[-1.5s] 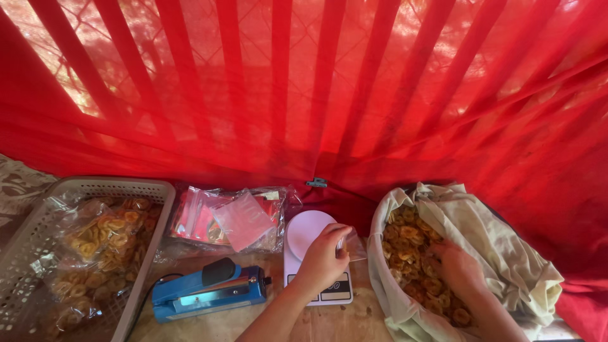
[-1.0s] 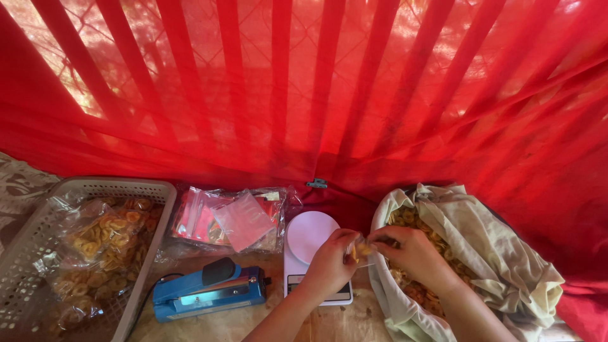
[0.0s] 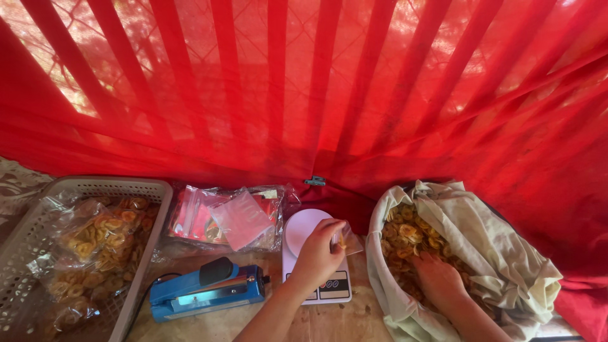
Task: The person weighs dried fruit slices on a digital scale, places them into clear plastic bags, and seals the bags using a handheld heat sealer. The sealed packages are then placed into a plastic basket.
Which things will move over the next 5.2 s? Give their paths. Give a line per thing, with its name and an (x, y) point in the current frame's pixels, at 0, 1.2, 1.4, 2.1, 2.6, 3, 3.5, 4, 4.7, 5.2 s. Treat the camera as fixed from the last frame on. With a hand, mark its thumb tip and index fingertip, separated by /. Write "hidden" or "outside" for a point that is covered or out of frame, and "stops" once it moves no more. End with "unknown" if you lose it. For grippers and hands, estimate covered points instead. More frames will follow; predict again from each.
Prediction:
small clear plastic bag: (347, 241) (350, 248) (346, 247) (352, 247) (341, 244) (328, 248) (330, 242) (326, 248) (328, 244) (329, 242)
left hand: (338, 247)/(344, 224) (347, 240)/(347, 236) (347, 239)/(346, 236) (344, 245)/(348, 240) (329, 242)/(340, 219) (325, 240)/(327, 225) (316, 244)/(321, 242) (321, 244)/(330, 226) (322, 243)/(325, 214) (324, 240)/(326, 215)
right hand: (421, 274)/(416, 263) (359, 236)/(358, 210) (353, 237)/(350, 213) (358, 229)/(354, 228) (349, 233)/(344, 228) (334, 230)/(329, 227) (341, 235)/(340, 235) (329, 232)/(327, 226) (331, 228)/(332, 218) (339, 224)/(329, 208)

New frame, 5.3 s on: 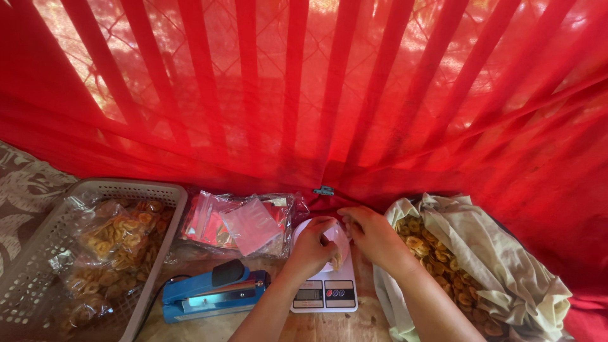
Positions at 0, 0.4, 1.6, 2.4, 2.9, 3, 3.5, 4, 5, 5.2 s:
left hand: (333, 245)/(336, 223) (331, 239)/(331, 216) (330, 233)/(331, 214) (334, 235)/(333, 217) (329, 234)/(330, 215) (329, 234)/(329, 214) (332, 234)/(331, 214) stops
right hand: (350, 225)/(341, 209) (346, 243)/(334, 229) (450, 323)/(465, 320) (416, 303)/(409, 280) (450, 287)/(439, 272) (460, 280)/(454, 269) (448, 271)/(447, 257) (449, 280)/(446, 272) (453, 287)/(451, 277) (449, 267)/(453, 263)

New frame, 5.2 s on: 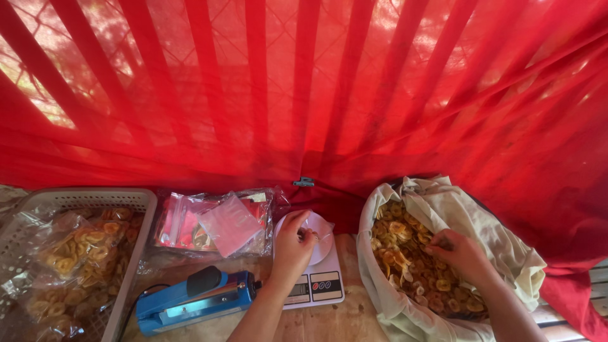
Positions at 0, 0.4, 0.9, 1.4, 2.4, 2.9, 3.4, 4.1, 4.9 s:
small clear plastic bag: (319, 231) (329, 232) (323, 228) (323, 228) (326, 230) (324, 226) (336, 232) (329, 228) (325, 227)
left hand: (311, 232)/(310, 212) (321, 236)/(321, 213) (316, 230)/(314, 209) (315, 230)/(315, 210) (319, 233)/(318, 213) (317, 231)/(315, 208) (327, 236)/(327, 214) (322, 232)/(320, 211) (318, 230)/(316, 208)
right hand: (426, 250)/(429, 245) (362, 223)/(360, 213) (400, 239)/(399, 233) (413, 253)/(406, 246) (356, 219)/(350, 210) (429, 273)/(423, 265) (364, 227)/(364, 221) (418, 269)/(415, 262) (396, 215)/(393, 210)

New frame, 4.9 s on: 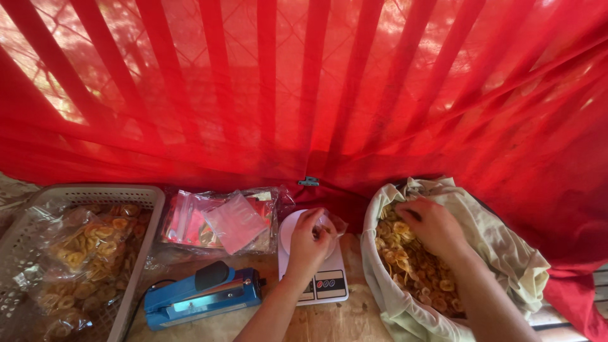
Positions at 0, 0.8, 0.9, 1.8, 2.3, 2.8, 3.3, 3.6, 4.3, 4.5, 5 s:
small clear plastic bag: (332, 227) (332, 227) (332, 226) (329, 229) (327, 229) (329, 230) (305, 223) (301, 227) (304, 232) (304, 232) (305, 227)
dried fruit slice: hidden hidden hidden hidden (414, 250) (350, 219) hidden hidden hidden hidden hidden
left hand: (324, 230)/(323, 208) (325, 231)/(323, 209) (325, 231)/(323, 210) (322, 233)/(321, 211) (322, 233)/(320, 211) (323, 234)/(321, 213) (298, 220)/(297, 202) (299, 243)/(300, 228) (290, 244)/(298, 234) (309, 264)/(316, 252) (313, 250)/(309, 233)
right hand: (402, 216)/(399, 210) (440, 240)/(437, 234) (435, 242)/(434, 236) (421, 256)/(417, 250) (421, 252)/(422, 248) (361, 226)/(359, 218) (321, 218)/(314, 213) (327, 244)/(318, 237) (432, 227)/(424, 210) (447, 243)/(437, 230) (433, 262)/(427, 254)

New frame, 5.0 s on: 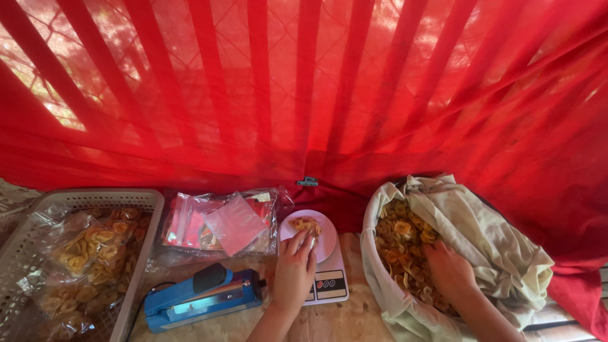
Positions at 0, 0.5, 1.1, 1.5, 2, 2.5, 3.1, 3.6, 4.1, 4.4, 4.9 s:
small clear plastic bag: (306, 230) (315, 232) (323, 233) (337, 240) (335, 239) (326, 243) (326, 246) (319, 238) (315, 240) (311, 246) (315, 245)
left hand: (314, 252)/(310, 236) (310, 226)/(311, 213) (319, 226)/(321, 213) (332, 232)/(335, 220) (329, 232)/(334, 220) (320, 227)/(323, 219) (320, 234)/(324, 228) (313, 232)/(321, 216) (309, 238)/(317, 234) (301, 245)/(308, 236) (301, 263)/(311, 258)
right hand: (435, 264)/(429, 256) (429, 251)/(425, 241) (440, 269)/(434, 261) (386, 243)/(384, 238) (340, 248)/(339, 240) (439, 271)/(434, 264) (427, 265)/(428, 258) (323, 231)/(326, 228) (359, 227)/(359, 223) (434, 227)/(433, 205) (454, 267)/(444, 256)

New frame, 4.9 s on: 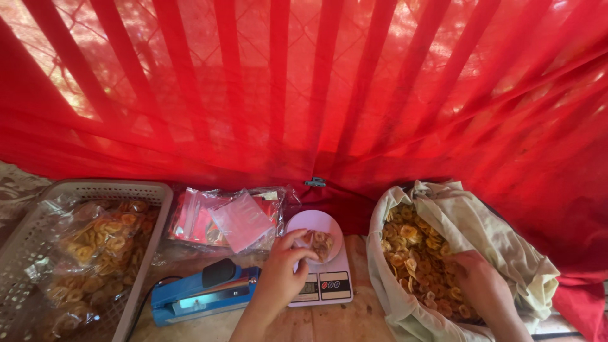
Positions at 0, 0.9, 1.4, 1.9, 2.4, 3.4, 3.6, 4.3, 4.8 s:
left hand: (305, 262)/(315, 258) (301, 262)/(310, 254) (290, 257)/(298, 248) (299, 263)/(307, 257) (305, 273)/(315, 264) (301, 270)/(312, 261) (299, 270)/(311, 259) (291, 267)/(301, 257) (294, 272)/(302, 263)
right hand: (456, 270)/(446, 259) (431, 280)/(435, 277) (320, 264)/(319, 254) (403, 250)/(398, 235) (415, 250)/(410, 244) (428, 283)/(426, 281) (428, 281)/(425, 276) (324, 274)/(319, 253) (410, 253)/(403, 229)

